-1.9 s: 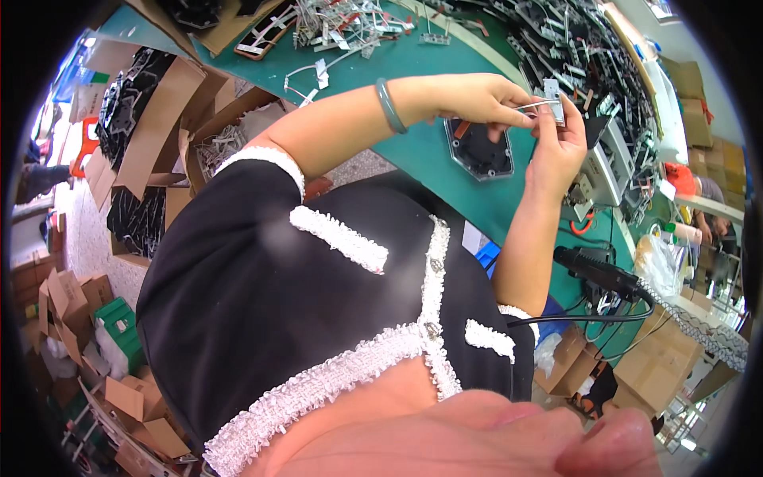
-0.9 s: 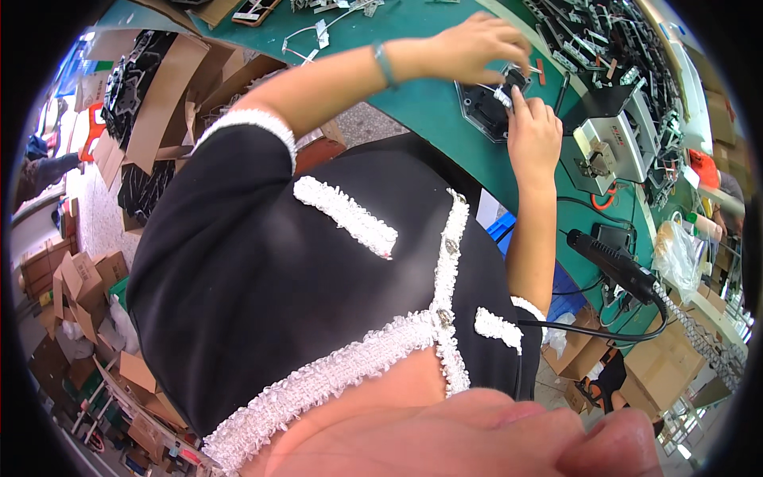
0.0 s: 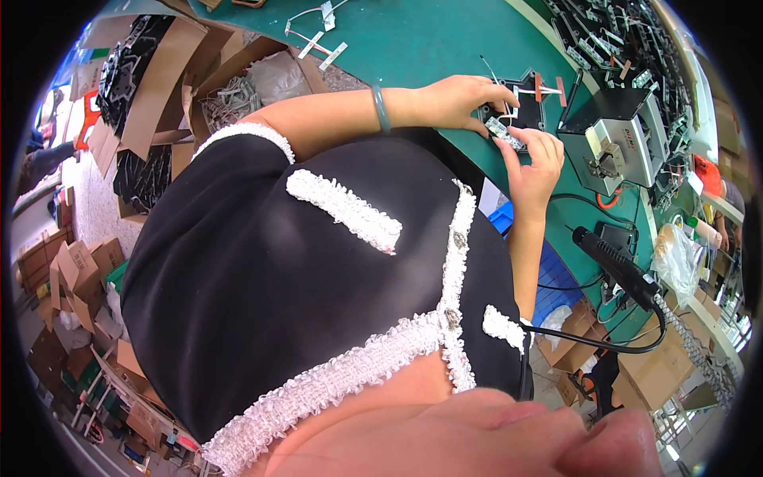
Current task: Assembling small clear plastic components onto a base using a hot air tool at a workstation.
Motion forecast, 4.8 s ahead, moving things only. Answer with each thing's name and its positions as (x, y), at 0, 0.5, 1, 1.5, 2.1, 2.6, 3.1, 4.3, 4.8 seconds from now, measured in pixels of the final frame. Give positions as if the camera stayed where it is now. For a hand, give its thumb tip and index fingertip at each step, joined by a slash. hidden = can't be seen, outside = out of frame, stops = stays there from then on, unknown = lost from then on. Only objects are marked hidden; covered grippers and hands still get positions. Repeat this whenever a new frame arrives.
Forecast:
black plastic base with clear rim: (520, 107) (519, 110) (523, 108) (523, 107) (527, 109) (529, 116) (533, 120) (546, 131) (541, 123)
wired LED strip set: (515, 114) (514, 116) (517, 115) (517, 115) (520, 112) (519, 119) (515, 118) (528, 127) (529, 121)
black corded electric screwdriver: (615, 266) (615, 266) (615, 266) (615, 266) (615, 266) (615, 266) (615, 266) (676, 197) (619, 181)
left hand: (486, 130)/(513, 107) (483, 126)/(512, 107) (485, 127)/(515, 108) (486, 127)/(516, 110) (493, 133)/(513, 123) (489, 135)/(508, 135) (493, 139)/(501, 133) (511, 150)/(517, 141) (510, 151)/(515, 142)
right hand: (501, 140)/(512, 130) (504, 142)/(512, 132) (511, 144)/(519, 135) (507, 142)/(514, 133) (505, 141)/(511, 131) (512, 152)/(533, 140) (594, 273)/(610, 283) (700, 228)/(686, 159) (638, 219)/(626, 139)

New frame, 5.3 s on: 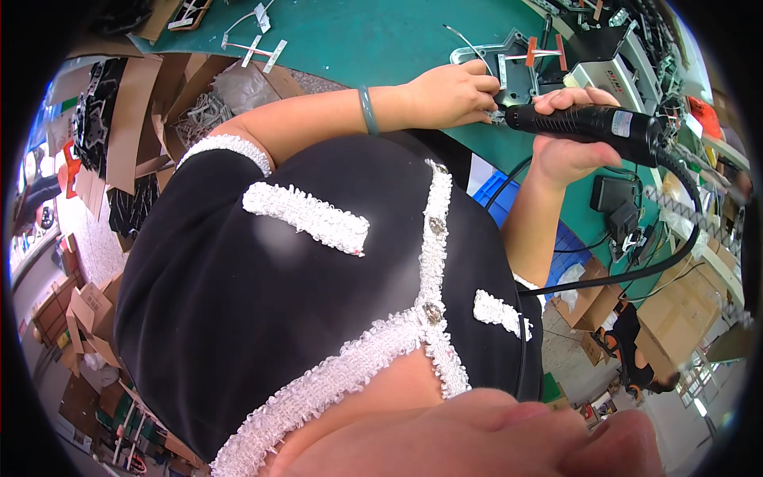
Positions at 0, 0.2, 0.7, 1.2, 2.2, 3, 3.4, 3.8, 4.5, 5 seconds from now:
black plastic base with clear rim: (513, 79) (513, 77) (516, 85) (507, 75) (488, 57) (502, 83) stops
wired LED strip set: (504, 81) (505, 80) (486, 89) (487, 84) (504, 68) (478, 74) (484, 67) (499, 81) (495, 94) (493, 94)
black corded electric screwdriver: (584, 126) (584, 122) (680, 169) (641, 154) (523, 98) (627, 162) (622, 190) stops
left hand: (484, 120)/(489, 110) (484, 121)/(489, 111) (466, 108)/(494, 91) (460, 106)/(486, 93) (462, 108)/(486, 92) (473, 55)/(483, 55) (488, 64)/(492, 64) (480, 88)/(499, 67) (477, 98)/(494, 83) (479, 93)/(491, 90)
right hand: (620, 176)/(585, 82) (613, 180)/(578, 84) (705, 223)/(698, 146) (677, 210)/(658, 120) (581, 157)/(543, 58) (581, 138)/(589, 147) (495, 82)/(507, 63) (504, 82)/(511, 66) (495, 103)/(501, 90) (487, 105)/(513, 95)

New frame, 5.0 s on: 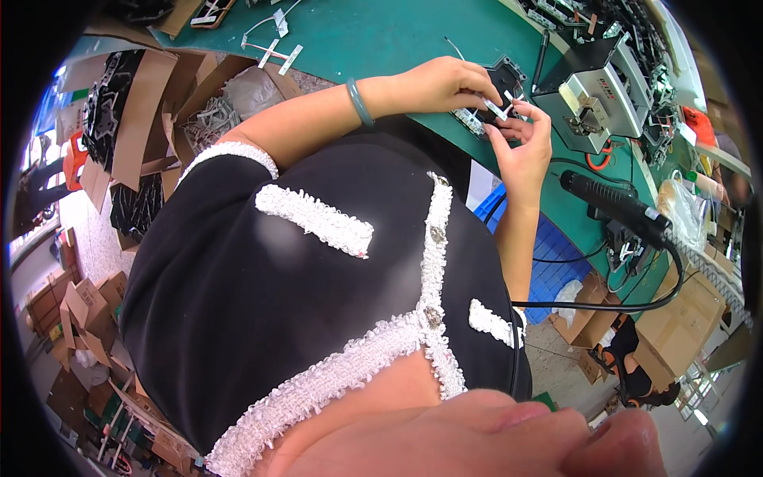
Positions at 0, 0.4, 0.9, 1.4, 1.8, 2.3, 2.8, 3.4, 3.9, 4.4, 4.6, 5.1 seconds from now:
wired LED strip set: (496, 110) (492, 115) (487, 115) (489, 117) (488, 117) (494, 120) stops
black corded electric screwdriver: (616, 205) (616, 205) (616, 205) (671, 170) (664, 157) (600, 147) (597, 141) (586, 134) (675, 164) (661, 171) (658, 152) (666, 170)
right hand: (490, 120)/(514, 110) (485, 122)/(507, 113) (589, 257)/(598, 265) (671, 145)/(694, 152) (685, 184)/(672, 122) (631, 189)/(614, 101) (627, 181)/(609, 96) (600, 169)/(578, 86) (699, 205)/(686, 138) (683, 209)/(680, 149) (676, 176)/(667, 129) (687, 205)/(681, 147)

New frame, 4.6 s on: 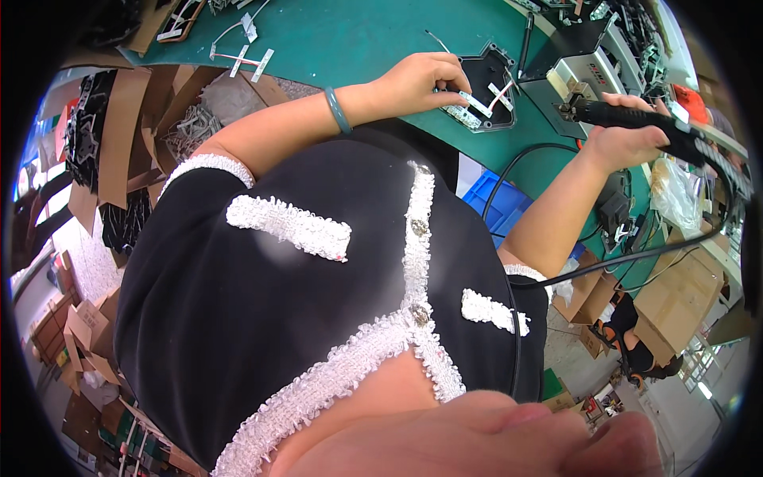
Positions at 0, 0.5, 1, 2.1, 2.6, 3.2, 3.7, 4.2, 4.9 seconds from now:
black plastic base with clear rim: (485, 83) (485, 83) (485, 83) (485, 83) (437, 59) hidden hidden hidden hidden
wired LED strip set: (479, 105) (478, 105) (474, 103) (467, 116) (449, 54) hidden hidden hidden hidden
black corded electric screwdriver: (650, 128) (657, 145) (630, 133) (544, 83) (614, 188) (592, 202) hidden hidden (605, 214)
left hand: (462, 104)/(466, 94) (461, 103)/(465, 94) (458, 103)/(463, 91) (461, 111)/(454, 98) (413, 39)/(420, 30) unknown
right hand: (670, 151)/(657, 102) (682, 182)/(673, 120) (670, 178)/(648, 97) (549, 119)/(519, 38) (628, 218)/(637, 164) (608, 207)/(613, 181) (611, 200)/(611, 184) (599, 187)/(600, 176) (578, 188)/(588, 189)

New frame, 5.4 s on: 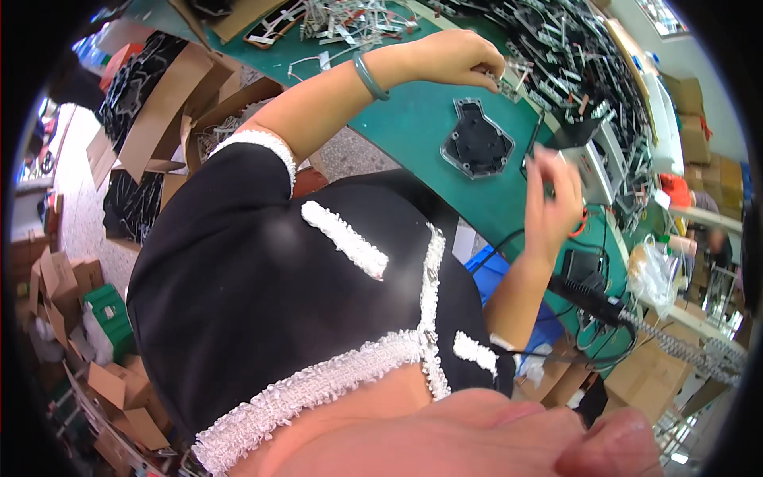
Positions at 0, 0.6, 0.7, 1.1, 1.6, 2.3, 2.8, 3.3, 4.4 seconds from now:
black corded electric screwdriver: (588, 299) (588, 299) (588, 299) (588, 299) (588, 299) (588, 299) (588, 299) (588, 299) (600, 251)
black plastic base with clear rim: (477, 142) (477, 142) (477, 142) (477, 142) (479, 150) (481, 151) (478, 148) (478, 150) (506, 165)
wired LED strip set: (510, 83) (527, 119) (523, 123) (501, 134) (486, 150) (481, 160) (481, 158) (482, 159) (489, 166)
left hand: (490, 87)/(489, 75) (516, 101)/(530, 120) (527, 108)/(536, 115) (511, 129)/(503, 134) (445, 165)/(476, 146) (440, 158)/(473, 153) (443, 158)/(474, 154) (443, 158)/(475, 155) (461, 188)/(471, 184)
right hand: (532, 165)/(537, 156) (520, 129)/(517, 124) (517, 135)/(516, 131) (500, 158)/(516, 137) (494, 176)/(491, 161) (469, 190)/(470, 175) (474, 187)/(474, 179) (468, 188)/(469, 181) (612, 258)/(633, 242)

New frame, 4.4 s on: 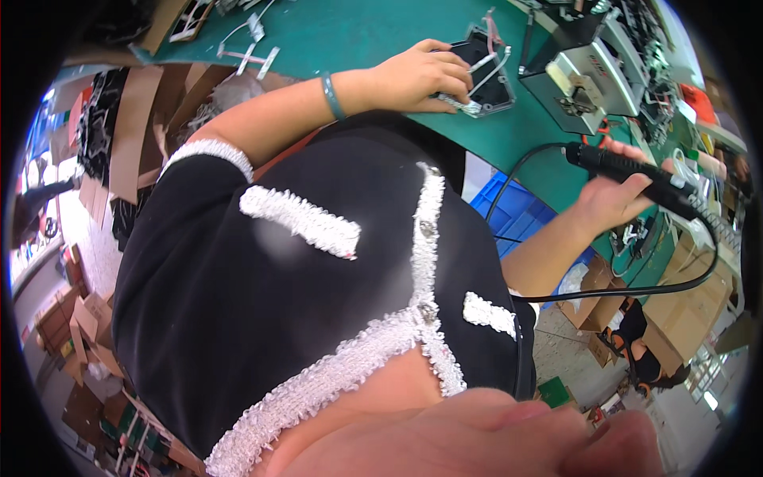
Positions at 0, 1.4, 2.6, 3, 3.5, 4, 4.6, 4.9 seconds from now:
black corded electric screwdriver: (632, 176) (569, 95) (653, 139) (641, 123) (669, 159) (602, 119) (632, 177) (654, 181)
black plastic base with clear rim: (483, 75) (484, 67) (490, 72) (487, 70) (487, 69) (495, 69) (496, 51) (496, 51)
wired LED strip set: (480, 79) (489, 79) (487, 82) (483, 82) (484, 84) (484, 82) (484, 30) (484, 30)
left hand: (451, 110)/(462, 103) (467, 112)/(475, 106) (453, 112)/(480, 103) (449, 106)/(478, 90) (447, 108)/(475, 94) (450, 110)/(477, 93) (513, 125)/(511, 109) (510, 112)/(515, 105)
right hand: (646, 181)/(667, 160) (612, 141)/(586, 63) (683, 185)/(676, 115) (681, 168)/(668, 104) (695, 222)/(700, 155) (628, 148)/(620, 94) (660, 248)/(676, 143) (662, 240)/(679, 140)

